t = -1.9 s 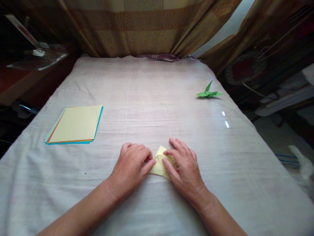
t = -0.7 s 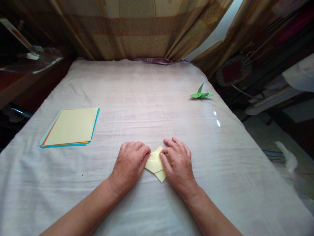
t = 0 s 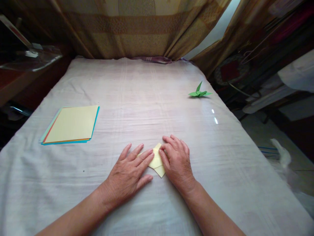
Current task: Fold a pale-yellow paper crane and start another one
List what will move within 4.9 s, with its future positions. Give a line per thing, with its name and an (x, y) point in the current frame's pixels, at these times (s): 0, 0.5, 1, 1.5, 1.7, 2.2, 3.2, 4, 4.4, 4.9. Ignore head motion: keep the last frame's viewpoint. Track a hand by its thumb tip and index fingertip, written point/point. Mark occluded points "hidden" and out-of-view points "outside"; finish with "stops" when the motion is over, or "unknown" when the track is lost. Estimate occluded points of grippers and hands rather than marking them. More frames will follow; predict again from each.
pale-yellow folded origami paper: (156, 160) (156, 162) (156, 161) (156, 160) (155, 160) (156, 158) (160, 151) (155, 163) (154, 163) (151, 165)
left hand: (153, 176)/(155, 156) (150, 173)/(153, 158) (148, 171)/(153, 160) (145, 176)/(151, 163) (142, 182)/(149, 162) (137, 183)/(141, 160) (145, 160)/(147, 157) (147, 174)/(150, 169) (147, 176)/(151, 168) (137, 171)/(142, 159)
right hand: (162, 151)/(160, 150) (160, 159)/(151, 155) (162, 157)/(152, 149) (163, 167)/(155, 160) (158, 179)/(156, 158) (167, 177)/(167, 156) (178, 169)/(178, 153) (174, 165)/(167, 156) (173, 165)/(166, 155) (172, 168)/(165, 157)

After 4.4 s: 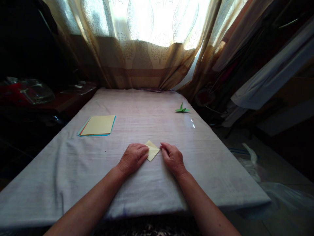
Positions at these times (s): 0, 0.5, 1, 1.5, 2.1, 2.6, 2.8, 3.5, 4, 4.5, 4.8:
pale-yellow folded origami paper: (152, 150) (150, 151) (150, 151) (150, 151) (149, 148) (148, 146) (148, 148) (150, 147) stops
left hand: (147, 155)/(150, 151) (140, 153)/(144, 145) (140, 153)/(143, 148) (143, 154)/(144, 153) (149, 158)/(146, 150) (142, 146)/(143, 146) (142, 146)/(143, 147) (142, 143)/(143, 145) (145, 142)/(144, 145) (145, 141)/(144, 141) (146, 143)/(145, 144)
right hand: (164, 149)/(160, 144) (163, 149)/(159, 145) (161, 150)/(159, 144) (159, 150)/(157, 143) (155, 147)/(151, 146) (154, 148)/(150, 145) (155, 147)/(152, 146) (156, 144)/(153, 145) (156, 142)/(154, 145) (157, 141)/(157, 146) (155, 144)/(154, 141)

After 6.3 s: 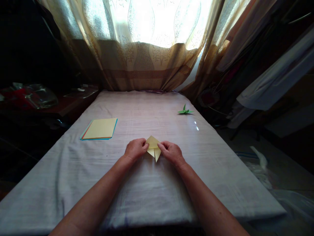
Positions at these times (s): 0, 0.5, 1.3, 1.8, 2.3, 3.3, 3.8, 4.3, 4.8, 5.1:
right hand: (159, 144)/(158, 149) (163, 145)/(157, 146) (157, 145)/(157, 148) (158, 146)/(158, 148) (158, 146)/(158, 148) (158, 146)/(157, 148) (155, 140)/(153, 139) (155, 138)/(153, 140) (153, 138)/(153, 140) (152, 136)/(153, 140)

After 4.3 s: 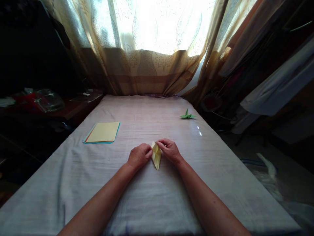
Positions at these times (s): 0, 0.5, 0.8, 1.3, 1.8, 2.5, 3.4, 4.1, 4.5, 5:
left hand: (150, 151)/(150, 153) (151, 152)/(151, 153) (151, 152)/(151, 153) (151, 151)/(151, 154) (150, 151)/(150, 153) (151, 150)/(148, 152) (152, 155)/(156, 148) stops
right hand: (158, 142)/(156, 144) (156, 143)/(156, 144) (155, 140)/(156, 144) (154, 138)/(155, 145) (159, 148)/(157, 148) (158, 148)/(158, 147) (159, 154)/(156, 151) (156, 164)/(153, 155) (151, 167)/(150, 154) (153, 171)/(150, 155)

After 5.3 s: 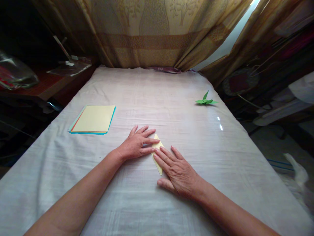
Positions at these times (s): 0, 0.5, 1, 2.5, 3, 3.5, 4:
pale-yellow folded origami paper: (158, 151) (158, 151) (158, 152) (157, 144) (157, 144) (161, 147) (160, 147)
left hand: (154, 150)/(158, 142) (152, 152)/(158, 142) (155, 144)/(160, 140) (150, 159)/(153, 148) (141, 165)/(145, 153) (149, 151)/(151, 146) (150, 150)/(153, 149)
right hand: (156, 183)/(152, 157) (166, 209)/(154, 174) (176, 179)/(169, 174) (150, 160)/(152, 142) (165, 155)/(167, 140) (170, 153)/(170, 141) (169, 153)/(167, 147)

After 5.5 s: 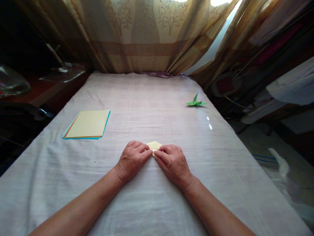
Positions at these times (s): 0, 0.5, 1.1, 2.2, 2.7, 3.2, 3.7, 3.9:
right hand: (156, 155)/(154, 154) (157, 152)/(157, 155) (160, 152)/(161, 155) (161, 150)/(161, 154) (161, 149)/(162, 154) (160, 150)/(161, 153) (159, 153)/(157, 155) (158, 152)/(158, 155)

